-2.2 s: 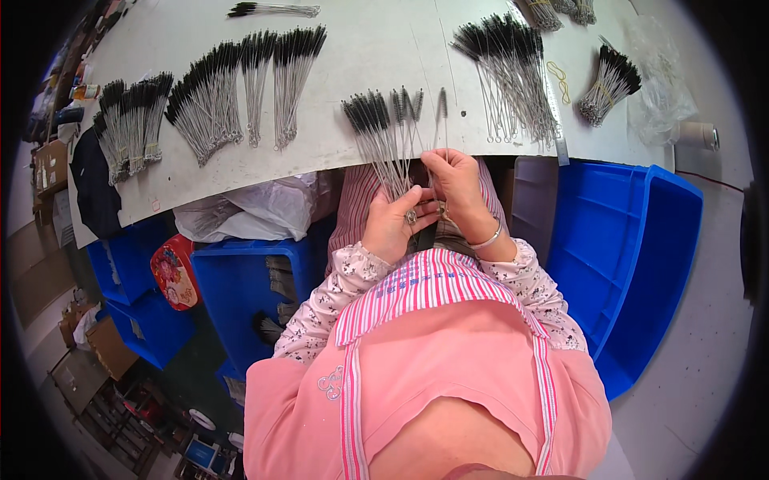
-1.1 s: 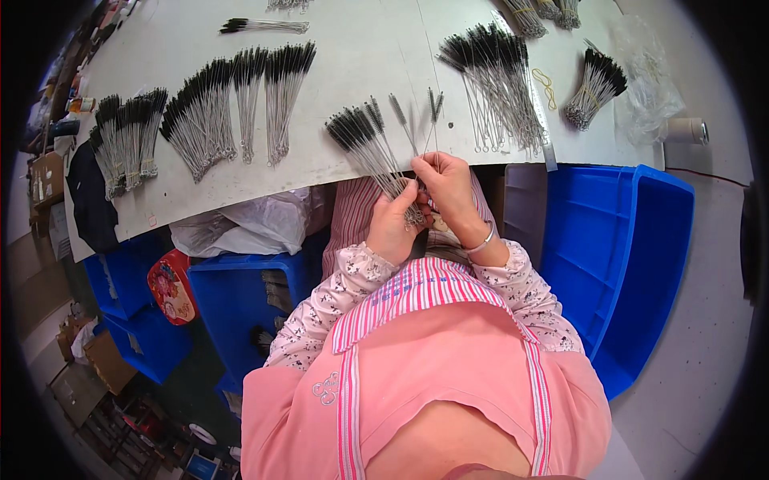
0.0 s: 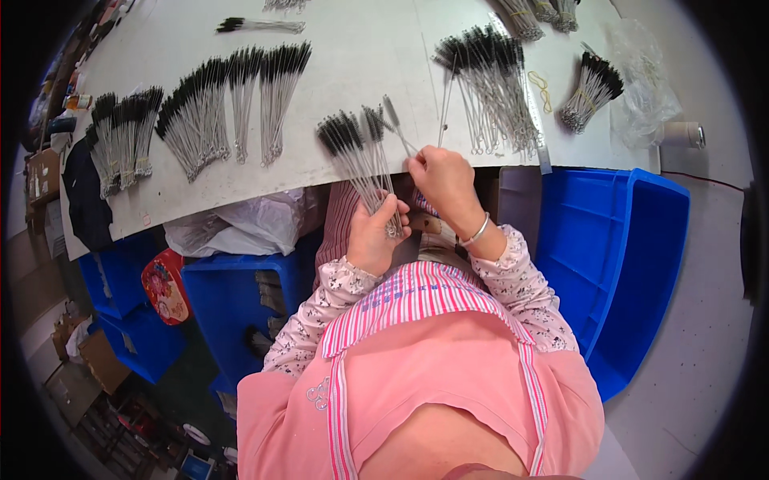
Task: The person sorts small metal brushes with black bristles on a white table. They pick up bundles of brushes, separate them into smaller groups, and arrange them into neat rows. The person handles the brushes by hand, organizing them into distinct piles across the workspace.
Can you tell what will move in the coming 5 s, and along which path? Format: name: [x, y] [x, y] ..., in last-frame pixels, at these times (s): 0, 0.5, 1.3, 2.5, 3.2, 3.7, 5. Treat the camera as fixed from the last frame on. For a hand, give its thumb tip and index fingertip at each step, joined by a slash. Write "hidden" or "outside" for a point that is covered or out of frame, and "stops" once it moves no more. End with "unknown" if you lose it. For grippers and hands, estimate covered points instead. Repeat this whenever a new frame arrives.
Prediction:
right hand: [414, 160]/[424, 165] [446, 120]/[458, 122] [452, 116]/[451, 119] [390, 164]/[395, 172] [384, 145]/[386, 147] [377, 152]/[383, 151] [404, 144]/[410, 142]

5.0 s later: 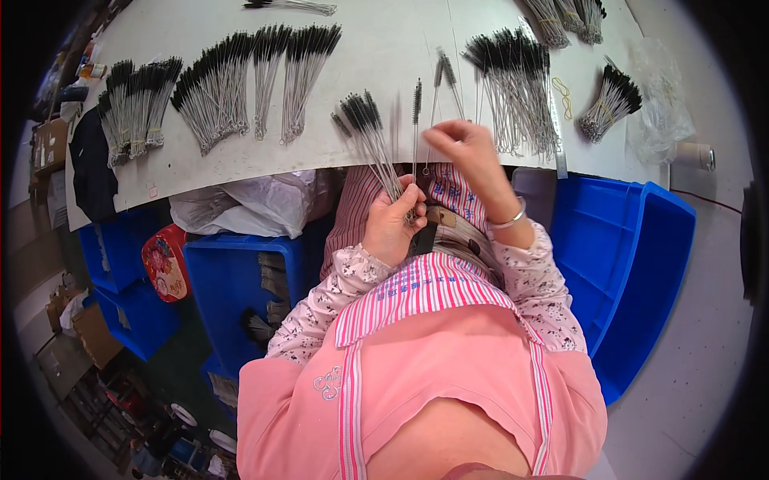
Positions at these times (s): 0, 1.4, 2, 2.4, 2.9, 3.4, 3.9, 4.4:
bunch of black-bristled wire brushes: [375, 148] [372, 130] [361, 125] [367, 130] stops
small bunch of a few wire brushes: [447, 96] [447, 96] [429, 105] [425, 108] [419, 113] stops
left hand: [413, 187]/[411, 181] [404, 167]/[406, 160] [399, 166]/[401, 158] [403, 170]/[405, 161] [402, 170]/[403, 162] [403, 171]/[405, 162] stops
right hand: [429, 134]/[434, 134] [449, 102]/[450, 105] [444, 122]/[453, 120] [444, 116]/[448, 119] [435, 111]/[436, 117] [468, 100]/[468, 105] [469, 90]/[477, 97] [430, 133]/[439, 140]

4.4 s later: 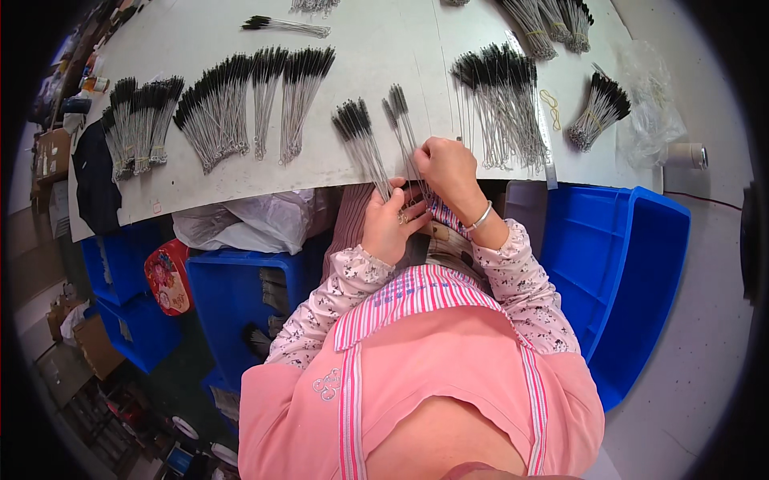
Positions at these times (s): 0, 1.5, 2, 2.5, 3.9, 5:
small bunch of a few wire brushes: [406, 136] [396, 107] stops
left hand: [399, 189]/[402, 182] [384, 197]/[387, 193] [378, 195]/[389, 193] stops
right hand: [421, 151]/[430, 157] [383, 169]/[386, 175] [381, 166]/[385, 168] [377, 170]/[380, 173] [379, 171]/[381, 175] [385, 169]/[386, 174]

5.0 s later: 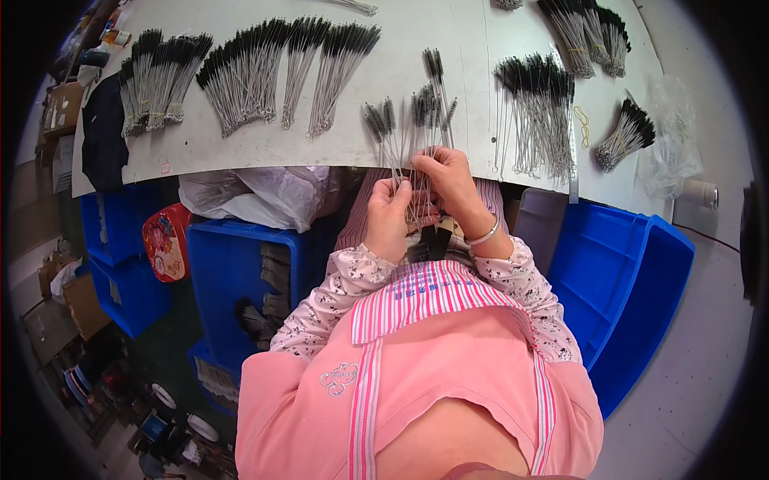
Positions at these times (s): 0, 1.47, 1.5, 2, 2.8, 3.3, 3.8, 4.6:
bunch of black-bristled wire brushes: [408, 144] [408, 148] [408, 148] [429, 132] [402, 88] [393, 82] [408, 112] [419, 109]
left hand: [404, 181]/[410, 182] [424, 185]/[430, 181] [425, 186]/[431, 182] [428, 193]/[435, 188] [416, 81]/[424, 76] [402, 57]/[404, 40] [431, 143]/[442, 137] [408, 169]/[416, 158]
right hand: [416, 158]/[416, 163] [418, 150]/[418, 166] [417, 152]/[418, 168] [422, 145]/[411, 155] [478, 47]/[457, 56] [371, 35]/[359, 14] [460, 70]/[434, 104] [413, 109]/[401, 104]

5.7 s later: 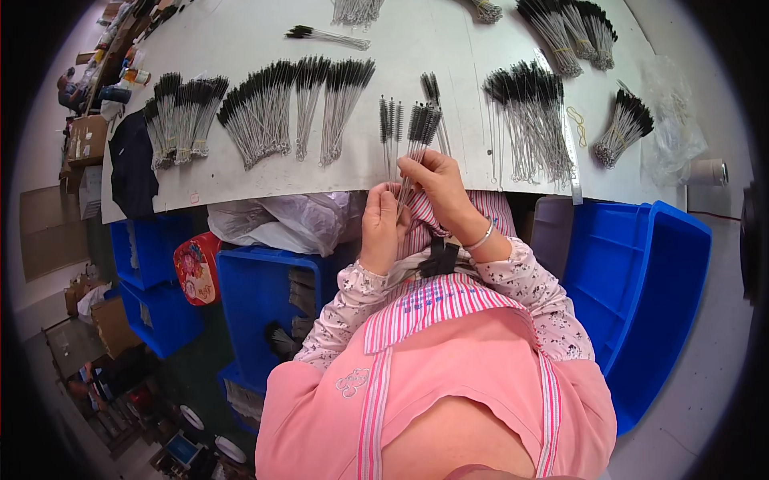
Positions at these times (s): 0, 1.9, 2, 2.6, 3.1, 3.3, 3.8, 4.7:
bunch of black-bristled wire brushes: [406, 150] [392, 153] [394, 151] [401, 151] [399, 153] [402, 151] [406, 149] [545, 113]
left hand: [395, 192]/[400, 187] [397, 194]/[394, 196] [399, 193]/[394, 195] [404, 195]/[405, 201] [400, 195]/[404, 201] [403, 194]/[406, 201] [405, 193]/[407, 201] [486, 170]/[473, 158]
right hand: [403, 162]/[403, 167] [399, 162]/[399, 161] [400, 161]/[399, 160] [412, 154]/[403, 159] [415, 158]/[412, 158] [417, 158]/[415, 157] [420, 156]/[410, 152] [543, 120]/[560, 114]

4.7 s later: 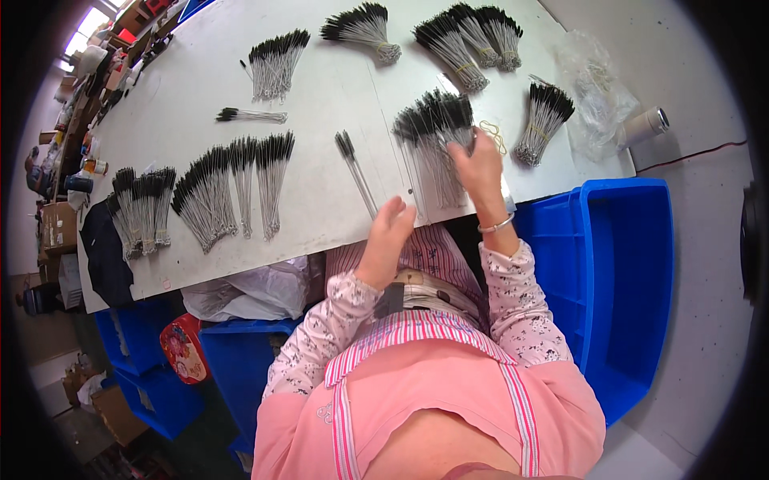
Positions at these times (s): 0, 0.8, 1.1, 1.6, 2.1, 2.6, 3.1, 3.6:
bunch of black-bristled wire brushes: [454, 138] [472, 131] [461, 142] [461, 142] hidden hidden hidden hidden
small bunch of a few wire brushes: [357, 174] [357, 174] [357, 174] [357, 174] [359, 165] [348, 161] [261, 104] [250, 114]
bunch of black-bristled wire brushes: [272, 180] [272, 180] [278, 175] [288, 179] [313, 221] [328, 227] [331, 222] [332, 219]
left hand: [407, 210]/[398, 201] [331, 175]/[312, 166] [288, 205]/[271, 202] [285, 210]/[275, 205] [323, 232]/[335, 218] [344, 246]/[354, 231] [355, 251]/[366, 237] [353, 249]/[363, 237]
right hand: [455, 145]/[472, 132] [463, 136]/[487, 123] [419, 150]/[433, 134] [378, 183]/[386, 167] [372, 181]/[377, 181] [358, 171]/[358, 173] [281, 102]/[281, 103] [263, 106]/[266, 103]

